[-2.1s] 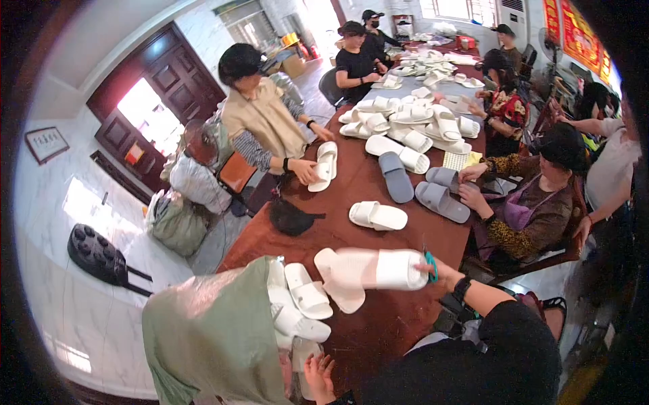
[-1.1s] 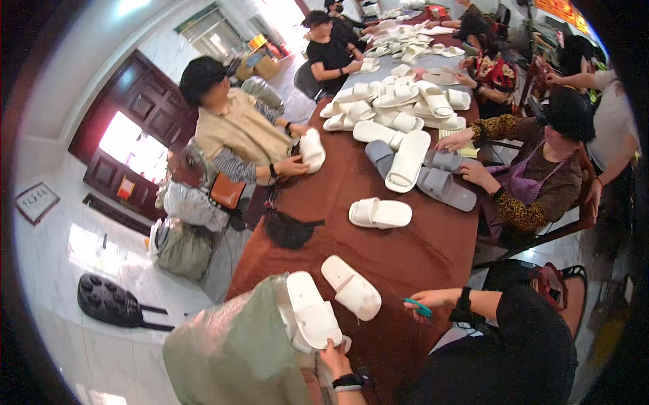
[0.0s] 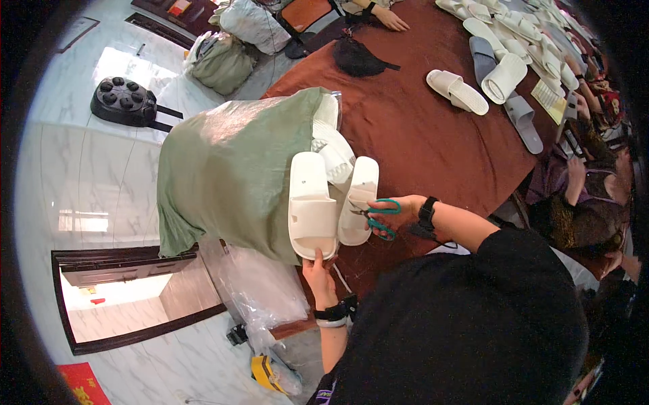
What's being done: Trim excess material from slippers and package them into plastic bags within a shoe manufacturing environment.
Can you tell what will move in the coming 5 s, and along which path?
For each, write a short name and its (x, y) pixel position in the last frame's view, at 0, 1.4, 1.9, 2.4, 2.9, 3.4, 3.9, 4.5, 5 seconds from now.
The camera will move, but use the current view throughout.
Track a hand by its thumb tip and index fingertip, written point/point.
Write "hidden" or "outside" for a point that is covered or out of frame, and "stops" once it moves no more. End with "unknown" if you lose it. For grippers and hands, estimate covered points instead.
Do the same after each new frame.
teal-handled scissors: (377, 216) hidden (470, 213) (508, 130) (472, 174) (462, 196) (423, 210) (388, 210) (408, 163)
white slipper: (311, 206) (354, 234) (378, 237) (471, 56) (475, 47) stops
white slipper: (358, 199) (418, 199) (429, 226) (491, 88) hidden hidden hidden hidden hidden
white slipper: (335, 154) (335, 154) (335, 154) (335, 154) (349, 159) (406, 232) (396, 245) (353, 264) (282, 271)
white slipper: hidden hidden hidden hidden hidden (400, 201) (400, 201) (400, 201) (375, 185)
left hand: (318, 249)/(313, 242) (319, 250)/(326, 238) (335, 241)/(348, 233) (348, 188)/(339, 185) (357, 175)/(350, 170) (392, 245)/(396, 228) (373, 239)/(377, 236) (329, 276)/(330, 268) (304, 283)/(290, 274)
right hand: (369, 204)/(372, 229) (423, 186)/(401, 186) (452, 211)/(439, 208) (510, 122)/(503, 115) (466, 156)/(453, 161) (450, 193)/(450, 205) (410, 220)/(425, 231) (380, 221)/(375, 214) (391, 158)/(382, 163)

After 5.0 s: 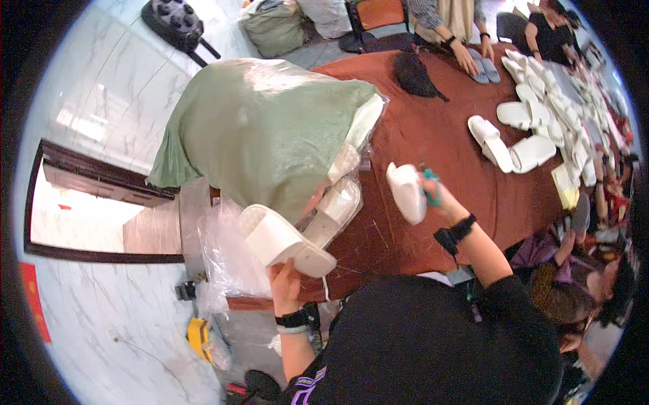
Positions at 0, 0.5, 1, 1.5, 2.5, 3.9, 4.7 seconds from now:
teal-handled scissors: (430, 187) (436, 188) (454, 172) (423, 208) (453, 229) (429, 234) (429, 234)
white slipper: (284, 241) (350, 181) (394, 208) (382, 255) (401, 234) hidden hidden
white slipper: (407, 192) (428, 217) (467, 238) (434, 248) (425, 238) hidden hidden
clear plastic bag: (335, 211) (335, 211) (335, 211) (335, 211) (335, 211) (384, 221) (439, 148)
white slipper: hidden hidden hidden hidden hidden (388, 200) (387, 163)
white slipper: (333, 213) (333, 213) (333, 213) (333, 213) (333, 213) (378, 244) (443, 165)
left hand: (290, 262)/(278, 248) (370, 214)/(359, 195) (398, 250)/(401, 221) (373, 254)/(366, 232) (396, 224)/(381, 209) (352, 220)/(341, 207) (357, 92)/(351, 90)
right hand: (419, 176)/(408, 178) (444, 212)/(440, 191) (445, 202)/(421, 194) (426, 234)/(412, 227) (445, 230)/(453, 223) (418, 193)/(420, 191) (518, 139)/(515, 134)

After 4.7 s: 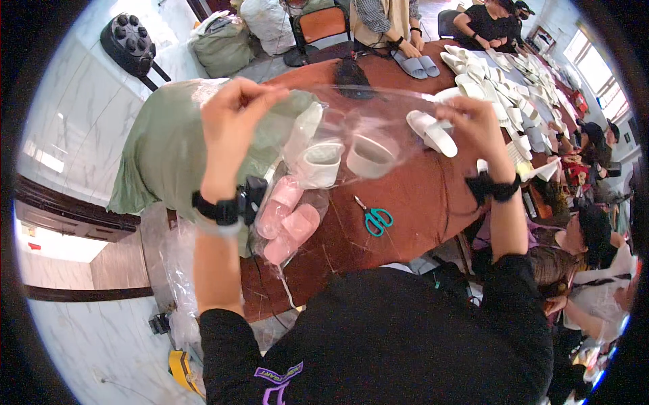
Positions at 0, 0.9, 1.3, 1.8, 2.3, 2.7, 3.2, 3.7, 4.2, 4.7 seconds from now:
clear plastic bag: (355, 132) (209, 248) (258, 280) (299, 233) (327, 240) (374, 237) (317, 181) (258, 224) (244, 281) (207, 273)
white slipper: (321, 162) (335, 137) stops
white slipper: (371, 152) (358, 157) stops
clear plastic bag: (287, 223) (287, 223) (303, 189) (366, 137) (332, 88) (360, 61) (375, 146) (305, 183) (225, 241) (207, 199)
pink slipper: (279, 206) (279, 206) (312, 175) (370, 146) (352, 172) (357, 185) stops
pink slipper: (292, 234) (292, 234) (320, 206) (391, 164) (356, 183) (358, 212) stops
left hand: (277, 95)/(272, 94) (112, 281)/(108, 280) (152, 247)/(148, 247) (225, 177)/(224, 175) (314, 176)/(310, 167) (328, 176)/(316, 171) (269, 124)/(261, 118) (204, 180)/(169, 174) (212, 296)/(209, 290) (215, 304)/(216, 304)
right hand: (441, 113)/(438, 110) (320, 194)/(327, 193) (324, 150)/(320, 148) (381, 78)/(375, 73) (364, 8)/(365, 6) outside (439, 112)/(435, 116) (357, 150)/(350, 146) (244, 205)/(239, 199) (262, 137)/(257, 134)

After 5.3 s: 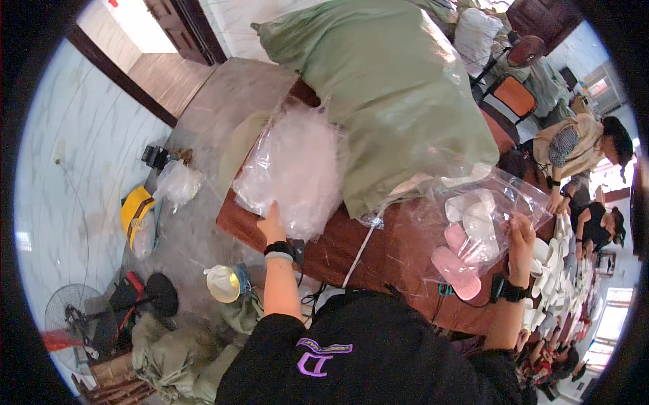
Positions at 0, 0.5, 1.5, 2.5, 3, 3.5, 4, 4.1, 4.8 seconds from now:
clear plastic bag: (482, 218) (414, 104) (303, 227) hidden hidden hidden hidden hidden hidden
stack of clear plastic bags: (292, 172) (293, 219) (300, 230) (255, 234) (253, 235) (266, 226) (267, 216) (287, 212) (284, 214)
clear plastic bag: hidden hidden hidden hidden (449, 206) (446, 202) (445, 212) (456, 222) (521, 342)
clear plastic bag: hidden hidden hidden (415, 184) (452, 246) (430, 259) (430, 259) (430, 259) hidden
white slipper: hidden hidden hidden hidden (452, 222) (415, 254) stops
white slipper: hidden hidden hidden hidden (484, 246) (448, 274) stops
white slipper: hidden hidden hidden hidden hidden hidden (426, 204) (440, 215) (440, 214)
left hand: (278, 213)/(265, 208) (275, 259)/(273, 254) (288, 287)/(282, 273) (261, 293)/(247, 280) (255, 300)/(237, 283) (259, 281)/(252, 268) (263, 272)/(257, 262) (274, 262)/(275, 255) (285, 265)/(276, 255)
right hand: (516, 219)/(513, 213) (444, 152)/(433, 137) (326, 277)/(302, 277) (434, 174)/(429, 174) (462, 263)/(465, 260) (453, 186)/(455, 191) (454, 215)/(452, 213) (468, 223)/(468, 221) (491, 175)/(480, 158)

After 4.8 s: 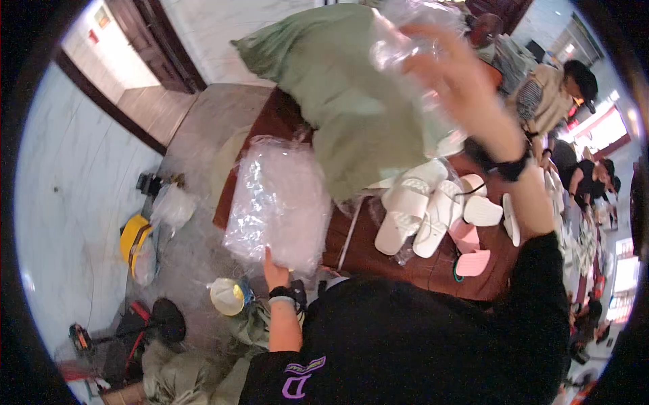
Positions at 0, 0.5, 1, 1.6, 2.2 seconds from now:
stack of clear plastic bags: (278, 206) (286, 194) (279, 204) (254, 210) (261, 201)
clear plastic bag: (416, 56) (282, 190) (279, 200) hidden hidden
clear plastic bag: hidden hidden hidden (419, 224) (473, 168)
left hand: (283, 252)/(274, 245) (268, 253)/(279, 244) (281, 258)/(273, 249) (267, 266)/(250, 251) (262, 264)/(247, 247)
right hand: (427, 85)/(411, 71) (279, 253)/(281, 250) (302, 231)/(291, 209) (436, 208)/(442, 200) (479, 162)/(474, 155)

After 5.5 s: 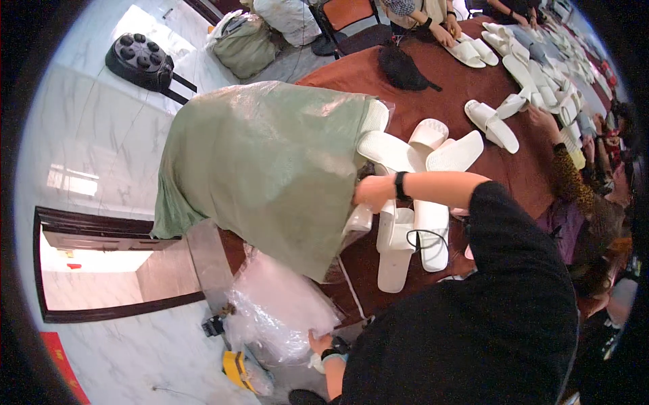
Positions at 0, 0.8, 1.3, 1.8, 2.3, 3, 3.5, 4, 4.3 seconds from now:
stack of clear plastic bags: (282, 307) (289, 282) (293, 270) (294, 273) (292, 277) (285, 284) stops
clear plastic bag: (355, 218) (433, 183) (442, 169) (425, 110) (174, 255) (283, 282) (285, 281) (284, 279) hidden
white slipper: hidden (426, 156) (435, 147) (446, 144) (436, 150) (422, 158) (422, 158) (422, 158) hidden
white slipper: hidden (434, 197) (415, 199) (404, 198) stops
left hand: (322, 330)/(312, 326) (321, 311)/(320, 307) (318, 301)/(321, 298) (319, 306)/(319, 299) (308, 315)/(313, 302) (305, 322)/(314, 306) (321, 317)/(321, 309) (327, 316)/(307, 310) (324, 316)/(307, 312)
right hand: (375, 210)/(361, 203) (471, 163)/(470, 158) (463, 119)/(470, 120) (430, 44)/(427, 40) (203, 269)/(195, 266) (321, 321)/(307, 324) (324, 320)/(318, 321) (324, 289)/(311, 288) (378, 103)/(382, 91)

